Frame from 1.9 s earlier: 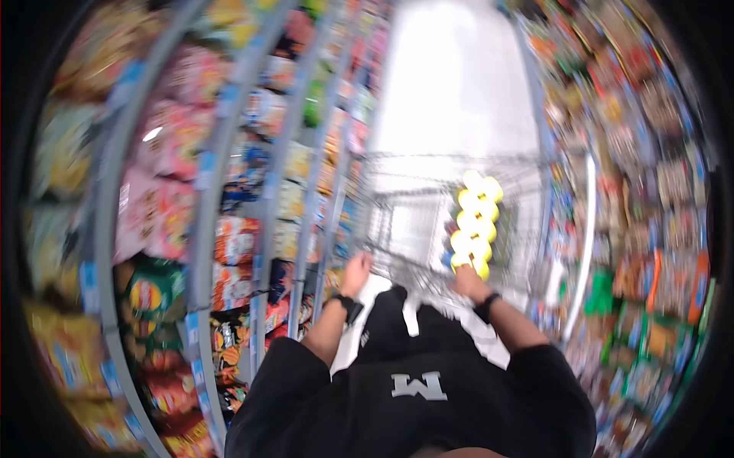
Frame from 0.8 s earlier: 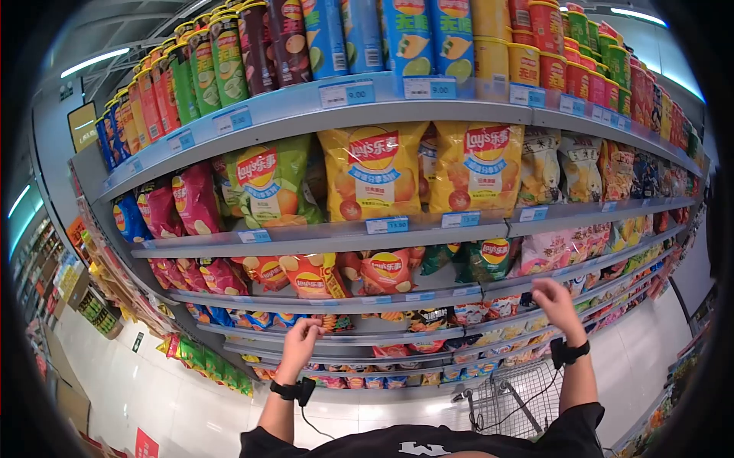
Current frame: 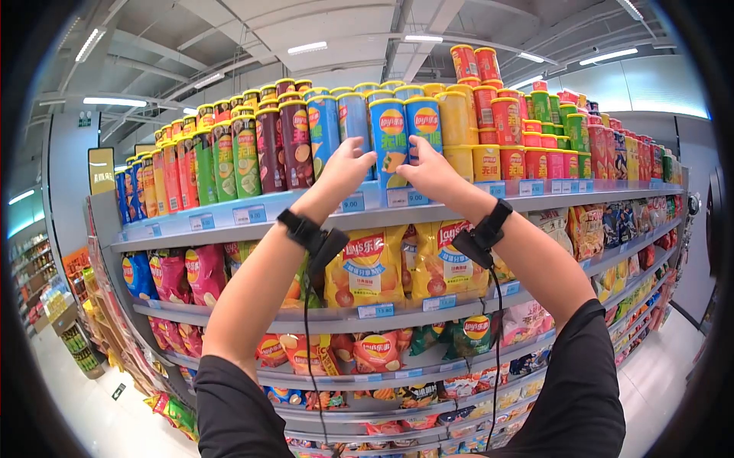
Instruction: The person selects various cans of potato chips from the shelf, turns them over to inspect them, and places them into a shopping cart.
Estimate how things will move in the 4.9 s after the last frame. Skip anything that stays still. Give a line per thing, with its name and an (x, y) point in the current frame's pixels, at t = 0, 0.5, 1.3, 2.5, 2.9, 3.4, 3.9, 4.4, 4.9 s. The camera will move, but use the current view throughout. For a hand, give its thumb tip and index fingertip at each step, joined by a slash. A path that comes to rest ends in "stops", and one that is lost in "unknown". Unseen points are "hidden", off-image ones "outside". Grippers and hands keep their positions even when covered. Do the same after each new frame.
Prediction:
tall blue Lay's chip can: (389, 137) (382, 137) (396, 189) (412, 336) (409, 349) (457, 348) (493, 357) (545, 361) (573, 371)
left hand: (373, 149)/(363, 141) (388, 161)/(362, 146) (398, 216)/(371, 183) (393, 358)/(398, 341) (397, 368)/(393, 346) (438, 366)/(436, 349) (473, 373)/(471, 352) (532, 375)/(524, 357) (562, 377)/(568, 369)
right hand: (399, 161)/(410, 139) (393, 167)/(402, 137) (408, 220)/(419, 180) (420, 346)/(413, 335) (423, 359)/(421, 343) (467, 358)/(465, 334) (497, 365)/(491, 343) (545, 369)/(548, 346) (566, 378)/(586, 366)

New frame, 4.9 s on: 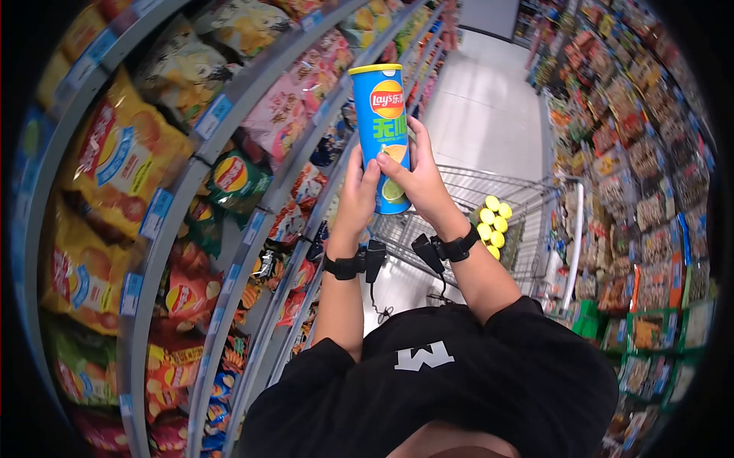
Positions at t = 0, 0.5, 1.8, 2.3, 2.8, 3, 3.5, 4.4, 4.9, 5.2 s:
wire shopping cart: (476, 229) (476, 229) (476, 229) (476, 229) (476, 229) (476, 229) (476, 229) (506, 176) (520, 162) (514, 167)
tall blue Lay's chip can: (383, 140) (475, 152) (470, 207) (468, 207) (470, 206) (471, 204) (495, 168) stops
left hand: (375, 157)/(375, 139) (499, 182)/(485, 141) (470, 208)/(472, 198) (467, 210)/(469, 202) (467, 209)/(467, 195) (467, 210)/(461, 194) (424, 231)/(418, 229) (435, 215)/(429, 219) (453, 191)/(447, 197) (425, 233)/(419, 242)
right hand: (381, 156)/(398, 120) (502, 161)/(516, 140) (478, 203)/(486, 190) (474, 200)/(483, 187) (473, 199)/(485, 187) (476, 198)/(488, 185) (491, 249)/(496, 245) (522, 265)/(515, 263) (535, 242)/(533, 245) (521, 231)/(518, 218)

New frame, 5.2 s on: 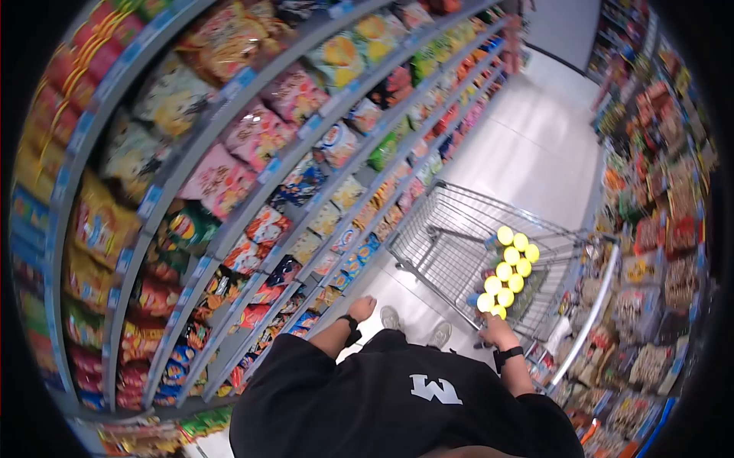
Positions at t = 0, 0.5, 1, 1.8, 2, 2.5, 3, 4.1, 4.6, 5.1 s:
wire shopping cart: (493, 263) (478, 253) (498, 266) stops
tall blue Lay's chip can: hidden (30, 207) (30, 207) (30, 207) (29, 206) (24, 205) hidden (151, 312) (179, 302) (191, 307)
left hand: (375, 299)/(371, 303) (333, 385)/(338, 391) (200, 379)/(202, 377) (32, 261)/(29, 253) (29, 228)/(28, 229) (30, 224)/(32, 223) unknown
right hand: (479, 333)/(486, 317) (456, 297)/(458, 294) (285, 204)/(283, 191) (27, 206)/(27, 192) (30, 216)/(33, 198) (31, 226)/(30, 208) unknown

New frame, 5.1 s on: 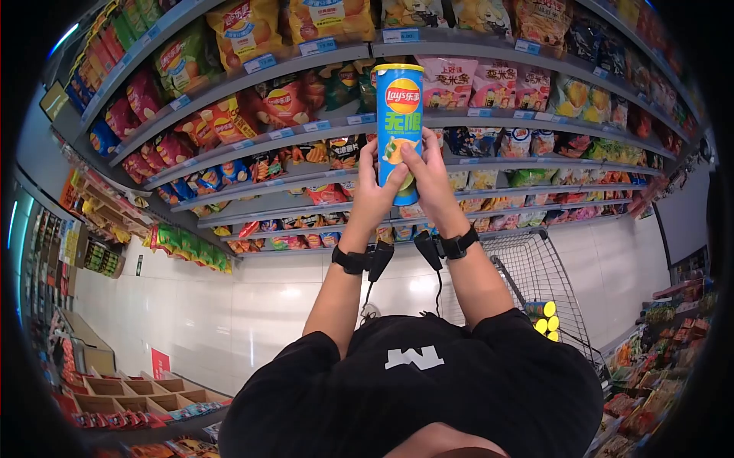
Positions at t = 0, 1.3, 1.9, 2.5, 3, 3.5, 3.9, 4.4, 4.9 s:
wire shopping cart: (533, 292) (533, 292) (533, 292) (533, 292) (533, 292) (533, 292) (533, 292) (543, 309) (538, 295)
tall blue Lay's chip can: (399, 134) (521, 170) (568, 192) (575, 284) (547, 306) (535, 311) (536, 310) stops
left hand: (394, 162)/(379, 139) (501, 178)/(499, 161) (554, 219)/(564, 184) (549, 291)/(571, 278) (533, 310)/(546, 303) (520, 317)/(530, 305) (523, 315)/(529, 301) (500, 258)/(499, 257) (344, 280)/(340, 278)
right hand: (407, 144)/(406, 127) (527, 174)/(530, 151) (564, 185)/(588, 188) (573, 289)/(597, 276) (547, 310)/(559, 305) (538, 313)/(549, 309) (536, 313)/(548, 310) (511, 309)/(519, 310) (487, 317)/(487, 319)

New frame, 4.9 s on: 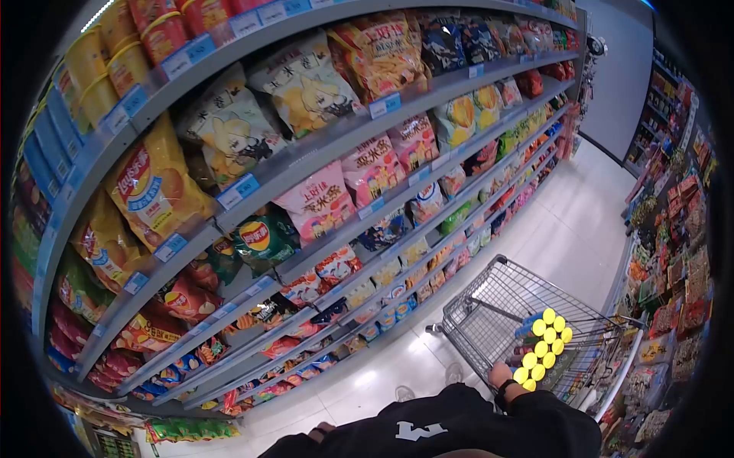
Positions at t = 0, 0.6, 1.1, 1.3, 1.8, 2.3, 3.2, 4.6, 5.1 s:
wire shopping cart: (528, 332) (531, 318) (526, 310) (522, 309) (503, 335) stops
short yellow Lay's chip can: (87, 60) (87, 60) (87, 60) (87, 60) (87, 60) (87, 60) (87, 62) (122, 217) (204, 243)
short yellow Lay's chip can: (102, 101) (102, 101) (102, 101) (102, 101) (102, 101) (102, 101) (105, 110) (176, 277) (235, 304)
left hand: (339, 414)/(334, 414) (357, 402)/(355, 405) (362, 420)/(364, 424) (354, 425)/(357, 429) (283, 419)/(287, 420) (95, 309)/(92, 297) (84, 95)/(74, 86) (138, 269)/(125, 238) (228, 305)/(190, 273)
right hand: (490, 371)/(492, 371) (493, 363)/(497, 361) (500, 359)/(504, 355) (500, 352)/(507, 345) (477, 267)/(476, 257) (305, 54)/(304, 51) (88, 101)/(105, 53) (148, 279)/(137, 225) (206, 294)/(210, 249)

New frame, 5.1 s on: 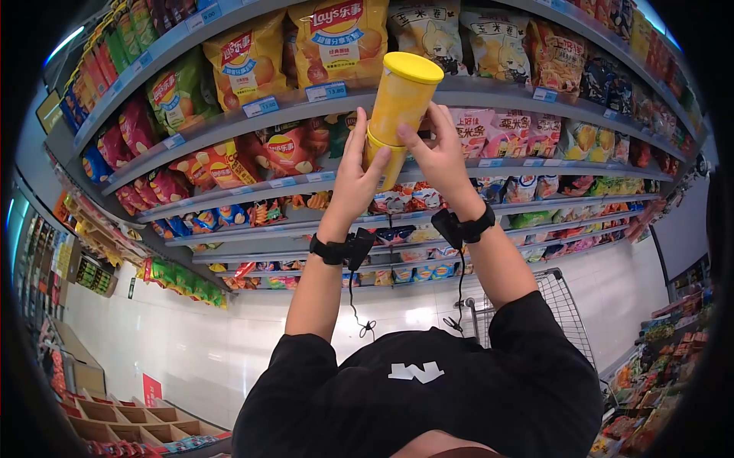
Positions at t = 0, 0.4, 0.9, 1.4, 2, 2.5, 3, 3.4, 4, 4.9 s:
short yellow Lay's chip can: (405, 96) (450, 99) (481, 149) (483, 161) (486, 162) (546, 154) (614, 212) (621, 229) (619, 239) (619, 248)
short yellow Lay's chip can: (384, 160) (425, 168) (424, 158) (426, 167) (435, 160) (504, 144) (583, 193) (594, 209) (598, 212) (595, 224)
left hand: (393, 153)/(361, 113) (450, 170)/(405, 118) (414, 147)/(429, 137) (430, 157)/(430, 149) (424, 146)/(441, 142) (509, 130)/(515, 130) (588, 183)/(590, 189) (598, 198)/(596, 202) (599, 203)/(597, 196) (599, 213)/(602, 211)
right hand: (397, 129)/(410, 102) (457, 129)/(455, 106) (508, 160)/(486, 137) (497, 173)/(480, 147) (512, 162)/(489, 142) (566, 159)/(550, 144) (619, 210)/(623, 201) (627, 232)/(630, 221) (629, 248)/(626, 233) (620, 247)/(622, 235)

